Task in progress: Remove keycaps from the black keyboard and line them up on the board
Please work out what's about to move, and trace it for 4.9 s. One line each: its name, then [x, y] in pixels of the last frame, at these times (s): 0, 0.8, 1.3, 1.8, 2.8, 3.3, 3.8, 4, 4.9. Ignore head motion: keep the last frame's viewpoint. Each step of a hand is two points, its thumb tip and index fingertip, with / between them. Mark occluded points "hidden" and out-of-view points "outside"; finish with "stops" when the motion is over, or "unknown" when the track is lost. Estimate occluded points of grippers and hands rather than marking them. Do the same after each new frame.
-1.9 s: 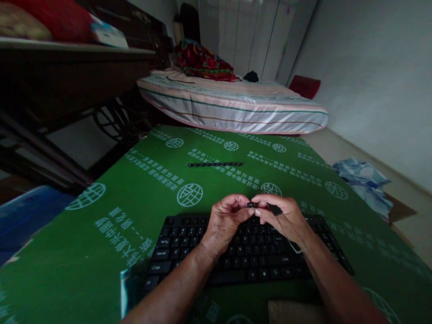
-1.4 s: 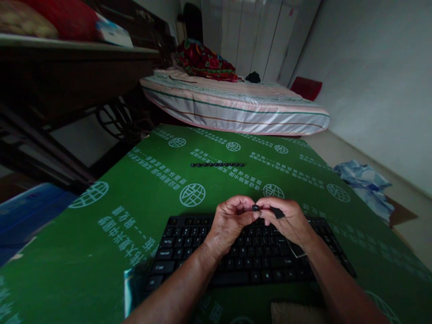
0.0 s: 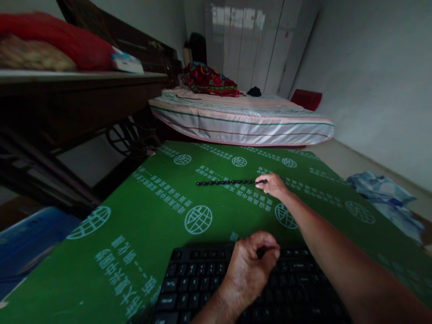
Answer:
wire keycap puller with black handle: [264, 182] [263, 180] [262, 180] [262, 179] [262, 180] [262, 180] [310, 189] [325, 221] [307, 235]
right hand: [255, 187]/[255, 184] [254, 185]/[254, 182] [256, 185]/[254, 182] [254, 185]/[254, 181] [256, 185]/[254, 182] [255, 185]/[254, 181] [295, 181]/[284, 186] [300, 217]/[298, 227] [289, 238]/[300, 250]

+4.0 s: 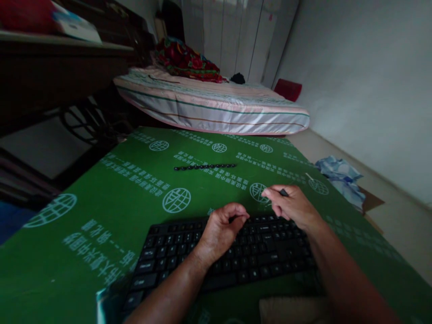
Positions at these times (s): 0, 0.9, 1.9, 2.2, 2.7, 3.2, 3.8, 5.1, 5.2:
wire keycap puller with black handle: [283, 193] [270, 205] [265, 206] [267, 204] [267, 204] [273, 201] [283, 198] [251, 170] [248, 168]
black keycap: hidden hidden hidden hidden hidden [255, 212] [253, 206] [243, 169] [241, 168]
left hand: [247, 218]/[249, 219] [250, 219]/[251, 220] [250, 222]/[254, 218] [250, 223]/[255, 217] [256, 220]/[259, 223] [254, 215]/[260, 217] [255, 211]/[250, 208] [253, 211]/[252, 210] [252, 212]/[252, 210]
right hand: [264, 191]/[263, 201] [255, 210]/[263, 218] [258, 211]/[257, 210] [259, 210]/[259, 207] [261, 209]/[260, 207] [257, 203]/[261, 208] [268, 193]/[260, 189] [241, 174]/[242, 171] [239, 172]/[240, 169]

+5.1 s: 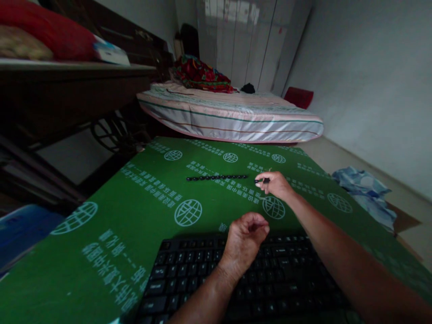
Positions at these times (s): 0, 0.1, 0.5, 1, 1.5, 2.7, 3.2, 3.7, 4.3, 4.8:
wire keycap puller with black handle: [265, 181] [262, 178] [256, 176] [255, 175] [255, 174] [286, 173] [305, 212] [297, 219] [282, 226] [286, 223]
black keycap: [257, 181] [255, 179] [250, 177] stops
left hand: [269, 229]/[268, 227] [269, 230]/[269, 228] [269, 233]/[270, 232] [269, 233]/[270, 232] [269, 233]/[270, 232] [271, 231]/[271, 231] [273, 229]/[273, 227] [274, 230]/[274, 228] [271, 229]/[274, 228] [272, 238]/[279, 234]
right hand: [255, 185]/[255, 182] [253, 183]/[253, 180] [250, 180]/[248, 177] [248, 180]/[248, 177] [249, 180]/[248, 176] [275, 166]/[268, 170] [287, 214]/[283, 220] [281, 228]/[284, 230] [275, 230]/[279, 240] [278, 229]/[279, 235]

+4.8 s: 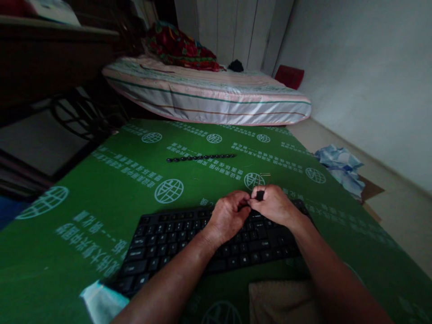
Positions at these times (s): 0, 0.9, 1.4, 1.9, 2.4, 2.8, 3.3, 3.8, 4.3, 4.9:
wire keycap puller with black handle: [260, 195] [265, 192] [271, 190] [272, 192] [265, 200] [258, 164] [244, 157] stops
black keycap: hidden hidden [248, 200] [248, 191] [247, 192] [246, 163] [238, 158] stops
left hand: [247, 209]/[253, 204] [253, 207]/[253, 210] [252, 201]/[256, 205] [252, 196]/[249, 194] [252, 196]/[247, 195] [250, 200]/[249, 194] [248, 205]/[251, 201] stops
right hand: [252, 201]/[254, 206] [258, 200]/[256, 196] [253, 195]/[254, 200] [258, 189]/[252, 188] [249, 200]/[247, 197] [245, 168]/[245, 166] [239, 163]/[236, 159] stops

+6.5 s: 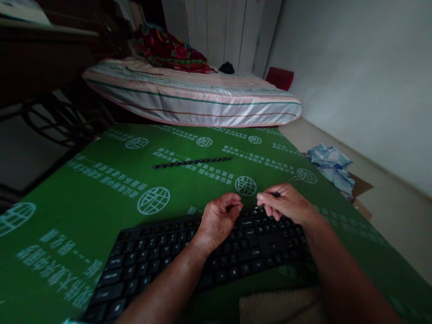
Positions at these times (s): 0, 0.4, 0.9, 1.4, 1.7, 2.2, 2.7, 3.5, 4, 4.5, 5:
wire keycap puller with black handle: [275, 195] [270, 198] [261, 203] [266, 199] [267, 199] [265, 201] [272, 199] [268, 203] [275, 197] [269, 198] [261, 197]
right hand: [256, 196]/[259, 208] [255, 202]/[258, 212] [255, 206]/[259, 212] [256, 206]/[259, 211] [256, 205]/[259, 211] [257, 207]/[259, 212] [259, 207]/[261, 212] [256, 209]/[261, 218] [255, 204]/[262, 211] [249, 200]/[257, 211] [244, 200]/[256, 211]

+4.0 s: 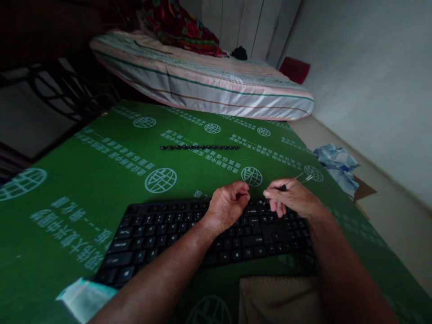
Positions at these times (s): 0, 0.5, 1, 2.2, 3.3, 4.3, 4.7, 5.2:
wire keycap puller with black handle: [282, 188] [275, 188] [268, 187] [274, 184] [290, 179] [275, 192] [276, 189] [269, 163]
black keycap: hidden hidden hidden hidden [259, 194] [253, 190] [254, 188] [259, 162]
left hand: [247, 197]/[250, 193] [247, 197]/[251, 194] [248, 197]/[251, 194] [255, 204]/[257, 199] [258, 197]/[260, 195] [258, 195]/[254, 195] [257, 198]/[253, 189] [250, 199]/[253, 192]
right hand: [262, 192]/[267, 201] [256, 189]/[262, 200] [251, 187]/[260, 200] [261, 191]/[262, 196] [270, 176]/[271, 180] [259, 196]/[254, 194] [261, 193]/[257, 192] [258, 166]/[258, 165]

